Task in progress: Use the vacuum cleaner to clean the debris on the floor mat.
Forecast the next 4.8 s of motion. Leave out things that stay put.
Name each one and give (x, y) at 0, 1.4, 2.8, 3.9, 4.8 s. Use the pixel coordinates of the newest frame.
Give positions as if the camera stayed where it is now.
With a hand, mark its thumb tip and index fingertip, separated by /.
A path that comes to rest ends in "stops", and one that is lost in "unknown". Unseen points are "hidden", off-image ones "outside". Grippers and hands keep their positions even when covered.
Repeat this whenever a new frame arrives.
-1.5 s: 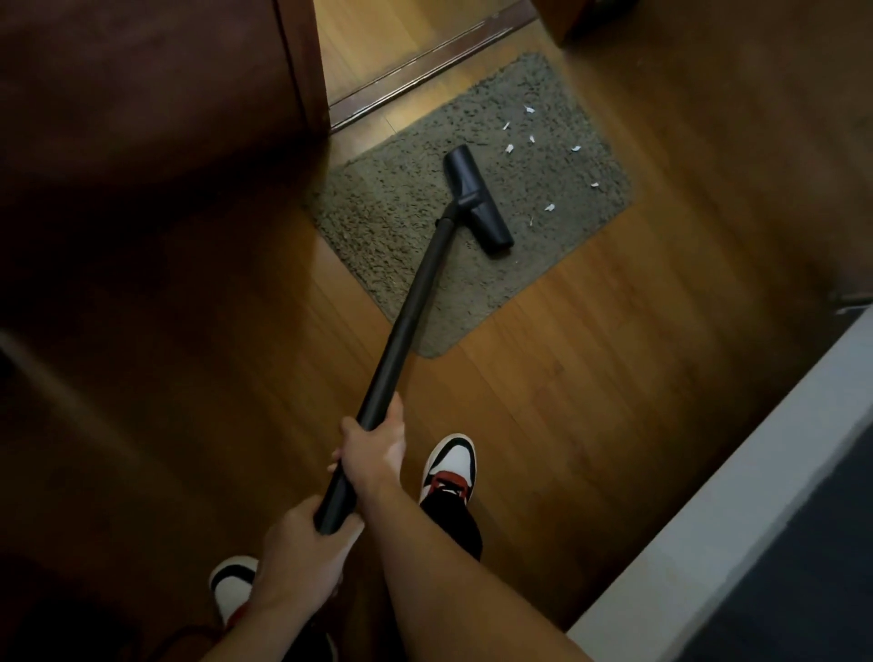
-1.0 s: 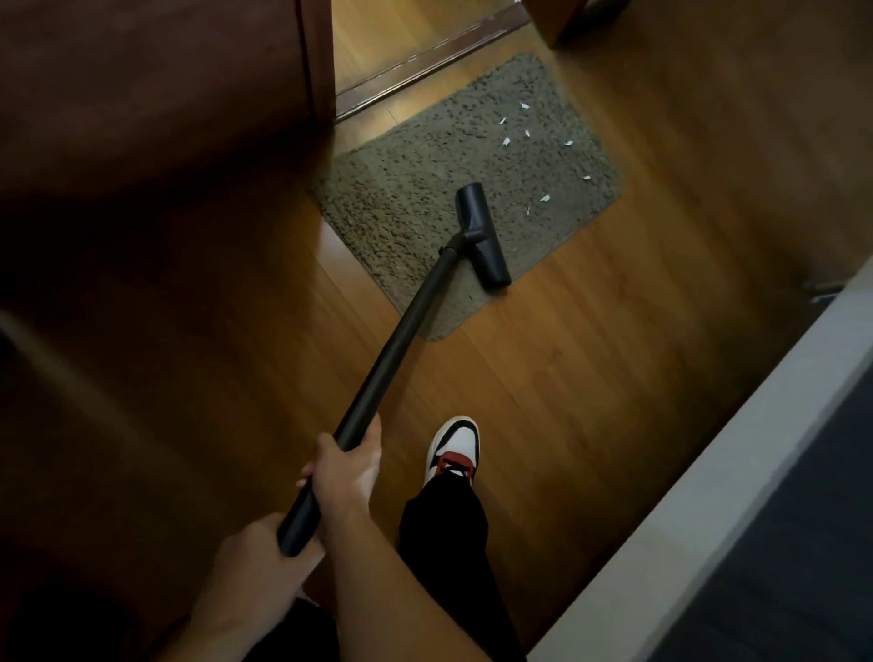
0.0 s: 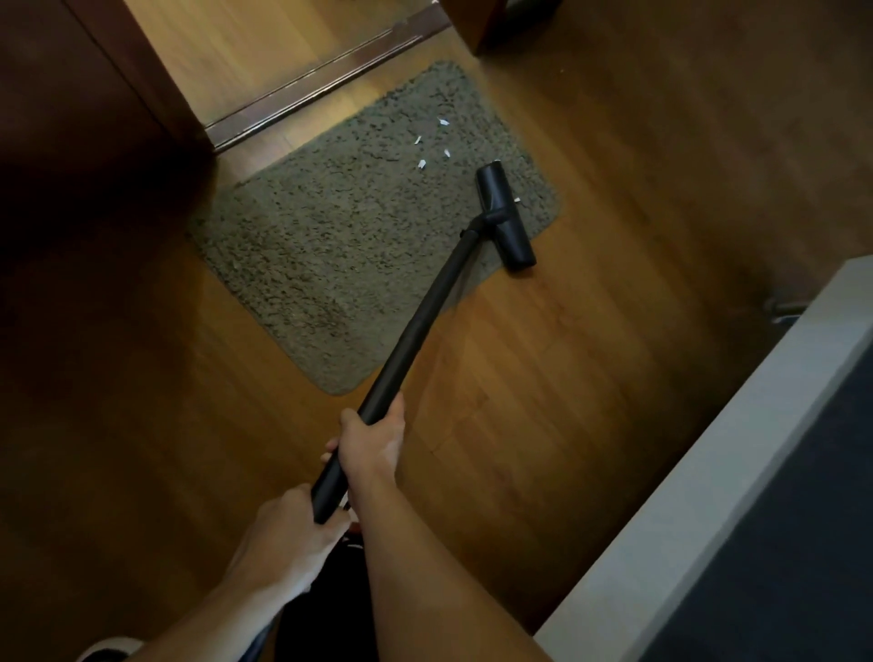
black vacuum wand with floor nozzle: (406, 349) (188, 397) (265, 285) (276, 294) (377, 205)
left hand: (347, 504)/(328, 522) (86, 635)/outside (215, 436)/(202, 462) (227, 463)/(208, 496) (350, 339)/(340, 360)
right hand: (348, 415)/(397, 386) (109, 503)/(185, 450) (227, 354)/(277, 325) (230, 380)/(281, 338) (337, 269)/(372, 251)

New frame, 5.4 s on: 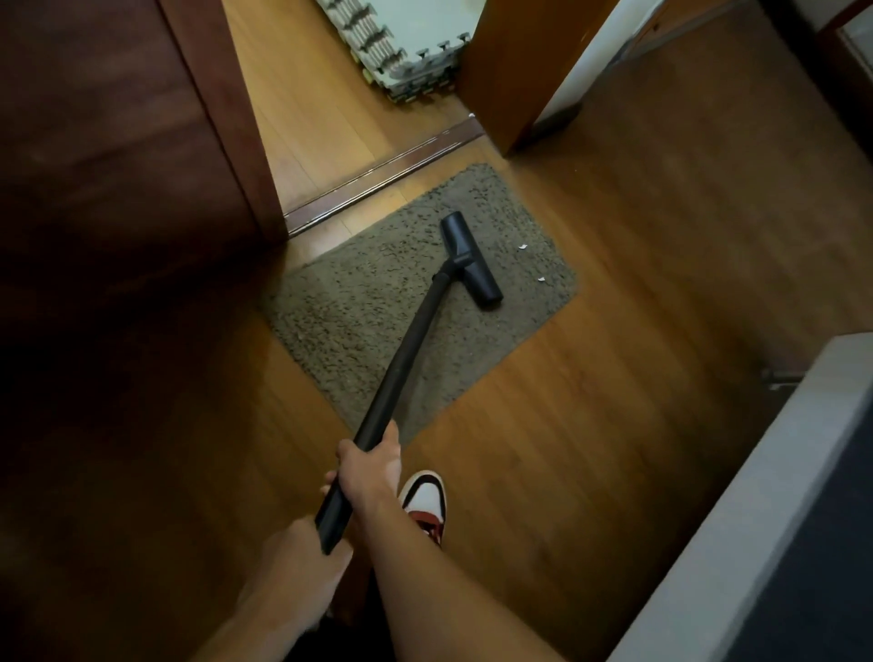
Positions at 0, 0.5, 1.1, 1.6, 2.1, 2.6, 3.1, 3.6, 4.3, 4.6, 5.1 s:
black vacuum wand with floor nozzle: (389, 390) (403, 381) (456, 350) (477, 336) (487, 335) (410, 396) (429, 403) (499, 357) (446, 379) (369, 404) (325, 436)
left hand: (347, 534)/(335, 550) (347, 518)/(334, 531) (420, 481)/(406, 476) (444, 452)/(434, 465) (456, 447)/(445, 460) (364, 539)/(346, 542) (380, 535)/(369, 537) (461, 464)/(449, 470) (398, 502)/(385, 515) (314, 559)/(303, 571) (272, 620)/(262, 631)
right hand: (344, 448)/(379, 421) (350, 438)/(392, 410) (409, 412)/(447, 388) (434, 388)/(463, 369) (444, 379)/(470, 362) (360, 457)/(402, 424) (381, 459)/(423, 430) (458, 397)/(480, 381) (397, 429)/(430, 406) (318, 469)/(363, 434) (271, 518)/(320, 469)

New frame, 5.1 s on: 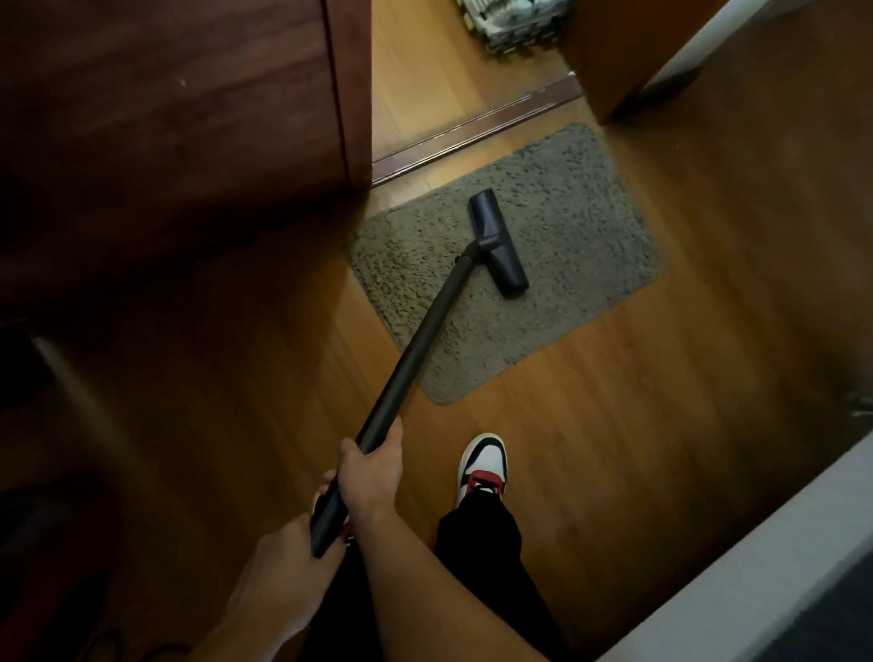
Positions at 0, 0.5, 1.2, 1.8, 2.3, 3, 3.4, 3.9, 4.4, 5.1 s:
black vacuum wand with floor nozzle: (401, 382) (547, 315) (500, 371) (309, 517) (386, 453) (559, 338) (497, 384) (353, 456) (196, 536) (16, 632)
left hand: (345, 533)/(335, 540) (514, 423)/(502, 435) (457, 500)/(447, 509) outside (335, 608)/(324, 621) (525, 439)/(512, 447) (453, 506)/(444, 509) (275, 608)/(265, 606) outside outside
right hand: (347, 447)/(390, 412) (504, 359)/(530, 344) (454, 419)/(479, 400) (261, 570)/(310, 524) (342, 499)/(370, 469) (514, 377)/(527, 368) (452, 425)/(475, 408) (284, 511)/(313, 495) outside/(95, 604) outside

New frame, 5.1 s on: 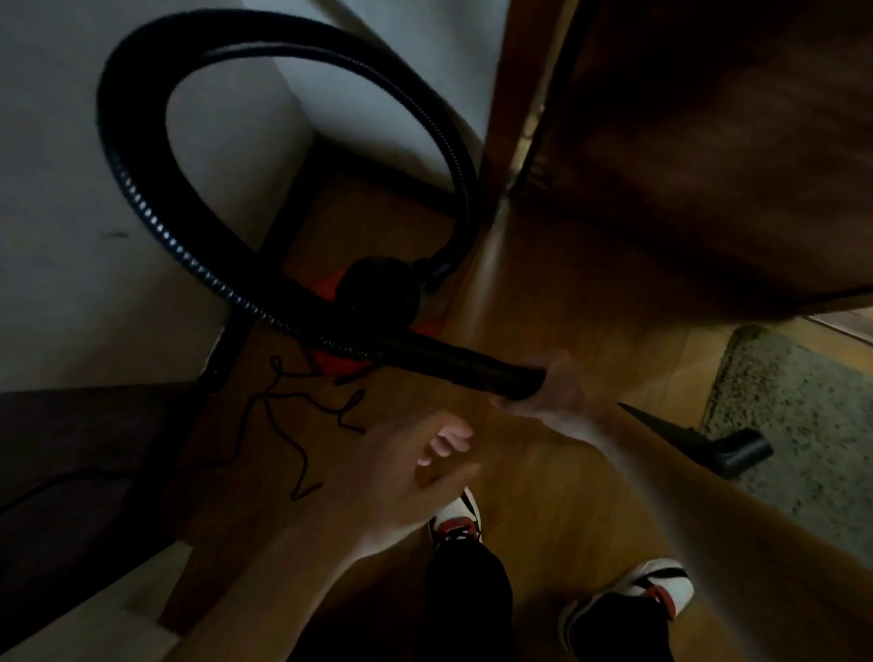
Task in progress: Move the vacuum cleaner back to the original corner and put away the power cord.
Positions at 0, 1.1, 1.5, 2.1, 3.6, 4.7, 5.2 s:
black vacuum wand with floor nozzle: (573, 397) (378, 283) (375, 278) (369, 271) outside outside outside
left hand: (481, 466)/(479, 436) (343, 400)/(313, 373) (357, 360)/(307, 327) (352, 368)/(307, 327) (146, 396)/(88, 373) outside outside
right hand: (495, 409)/(495, 387) (325, 269)/(338, 271) unknown

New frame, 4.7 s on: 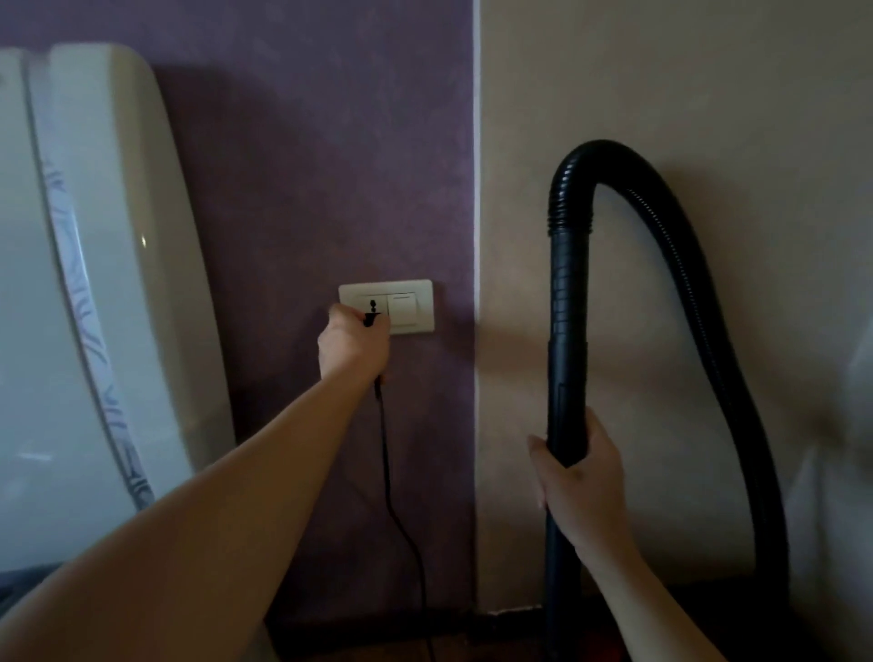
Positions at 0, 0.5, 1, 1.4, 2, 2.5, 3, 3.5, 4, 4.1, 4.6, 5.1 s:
black vacuum wand with floor nozzle: (567, 444) (561, 437) (561, 448) (647, 474) outside outside outside outside hidden hidden hidden hidden
black power plug with cord: (368, 321) (375, 322) (403, 359) (481, 453) (676, 633) (693, 653) (697, 655) (716, 642) outside hidden hidden hidden
left hand: (382, 315)/(360, 319) (381, 315)/(359, 322) (415, 351)/(395, 377) (495, 456)/(484, 477) outside/(668, 630) outside outside outside outside unknown
right hand: (532, 440)/(544, 431) (524, 440)/(539, 431) (524, 449)/(541, 439) (602, 453)/(625, 445) outside outside outside outside unknown

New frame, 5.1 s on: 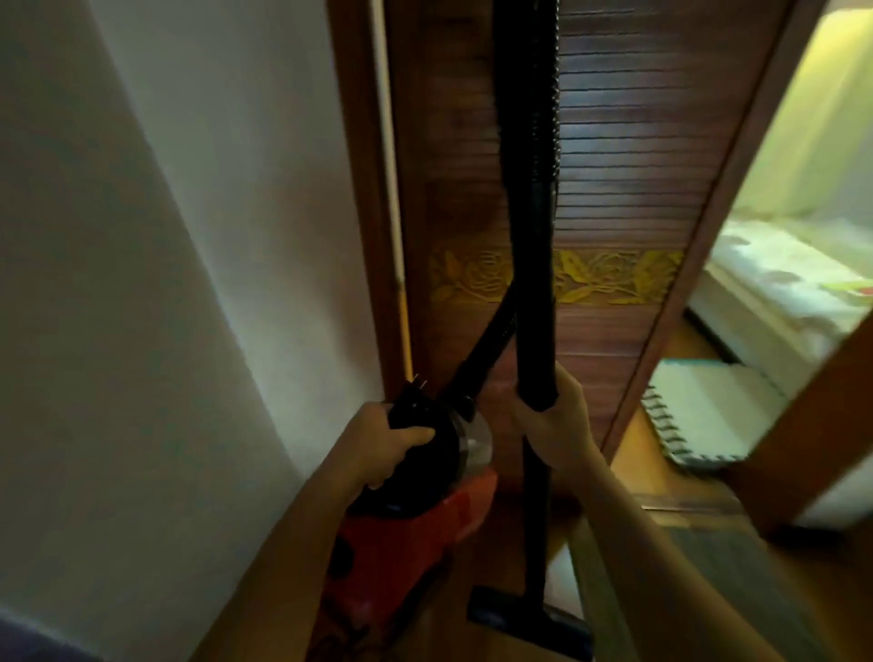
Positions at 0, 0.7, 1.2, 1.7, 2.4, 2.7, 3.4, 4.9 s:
black vacuum wand with floor nozzle: (537, 389) outside outside outside outside outside outside hidden
red canister vacuum cleaner body: (406, 519) (815, 598) outside outside outside outside outside hidden
black power plug with cord: (408, 405) outside outside outside outside outside outside hidden
left hand: (431, 430)/(417, 429) outside/(869, 528) outside outside outside outside outside unknown
right hand: (508, 391)/(524, 383) outside outside outside outside outside outside unknown

